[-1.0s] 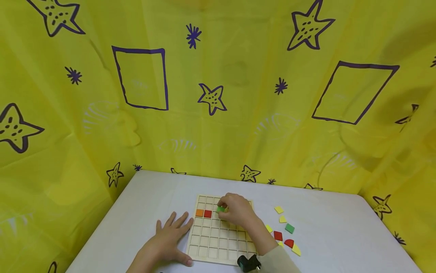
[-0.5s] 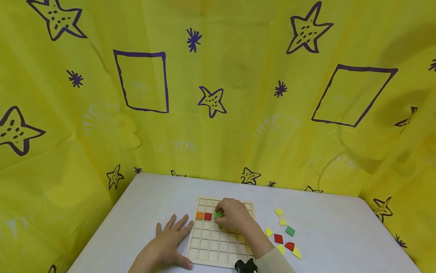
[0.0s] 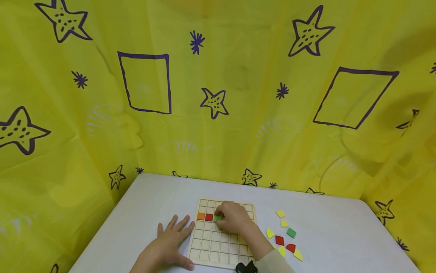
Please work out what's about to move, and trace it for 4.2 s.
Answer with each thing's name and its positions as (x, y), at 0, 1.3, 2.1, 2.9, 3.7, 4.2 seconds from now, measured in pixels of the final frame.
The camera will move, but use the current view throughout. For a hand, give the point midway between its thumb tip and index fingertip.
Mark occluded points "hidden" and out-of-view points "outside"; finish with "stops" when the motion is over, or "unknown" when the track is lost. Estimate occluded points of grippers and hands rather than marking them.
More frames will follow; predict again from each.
right hand: (220, 220) (219, 219) (219, 219) (218, 220) (259, 218) (278, 217)

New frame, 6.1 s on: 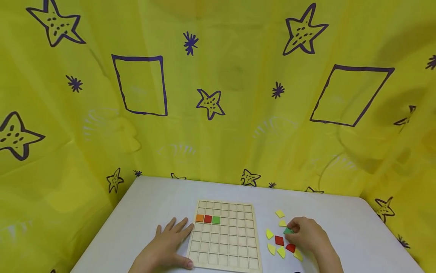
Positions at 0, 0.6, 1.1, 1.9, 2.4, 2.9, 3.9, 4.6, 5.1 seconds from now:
teal green square tile: (288, 231) (286, 232) (285, 233) (285, 233) (286, 230) (284, 231) (283, 228) (253, 217) (235, 216)
right hand: (291, 236) (290, 237) (288, 237) (289, 237) (288, 235) (288, 235) (287, 232) (257, 220) (238, 219)

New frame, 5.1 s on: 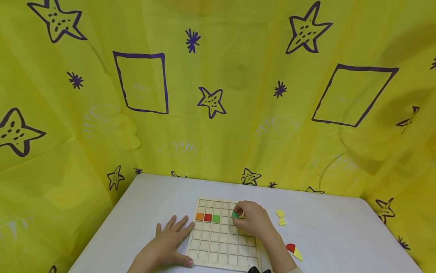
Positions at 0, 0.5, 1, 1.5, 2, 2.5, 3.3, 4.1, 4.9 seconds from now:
teal green square tile: (235, 215) (230, 214) (226, 215) (224, 217) stops
right hand: (238, 218) (233, 216) (229, 217) (227, 218) (227, 219) (227, 220) (228, 222) (249, 222) (275, 227)

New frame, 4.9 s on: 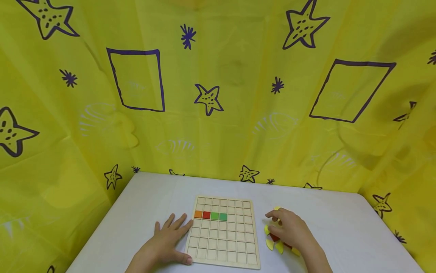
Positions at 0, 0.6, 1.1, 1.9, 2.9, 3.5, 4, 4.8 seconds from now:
red square tile: (275, 237) (274, 236) (274, 237) (272, 234) (269, 228) (269, 227) (270, 228) (260, 220)
yellow wedge tile: (279, 247) (279, 247) (279, 247) (277, 240) (277, 227) hidden hidden hidden
right hand: (273, 224) (277, 235) (279, 239) (278, 239) (281, 230) (270, 229) (271, 232) (262, 224)

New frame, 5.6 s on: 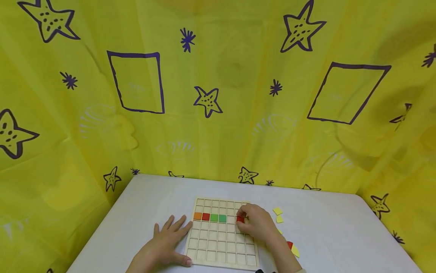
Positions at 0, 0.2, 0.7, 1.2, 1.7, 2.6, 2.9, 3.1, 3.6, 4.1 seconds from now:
red square tile: (240, 219) (239, 218) (236, 217) (237, 218) (237, 216) (232, 214) (231, 216) stops
right hand: (243, 222) (240, 221) (237, 220) (238, 220) (237, 220) (233, 216) (231, 218) (231, 219) (230, 219) (235, 217)

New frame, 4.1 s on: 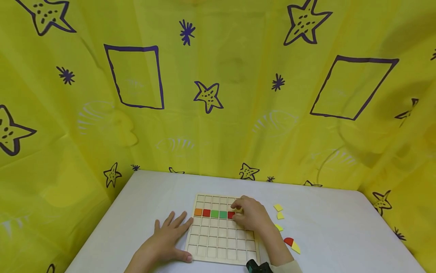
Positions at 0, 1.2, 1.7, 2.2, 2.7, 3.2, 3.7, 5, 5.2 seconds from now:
yellow quarter-circle tile: (278, 208) (278, 208) (278, 208) (278, 208) (278, 208) (278, 208) (278, 208) (276, 217) (276, 217)
right hand: (236, 214) (279, 213) (282, 216) (282, 221) (286, 220) (285, 218) (286, 211) (278, 219) (278, 218)

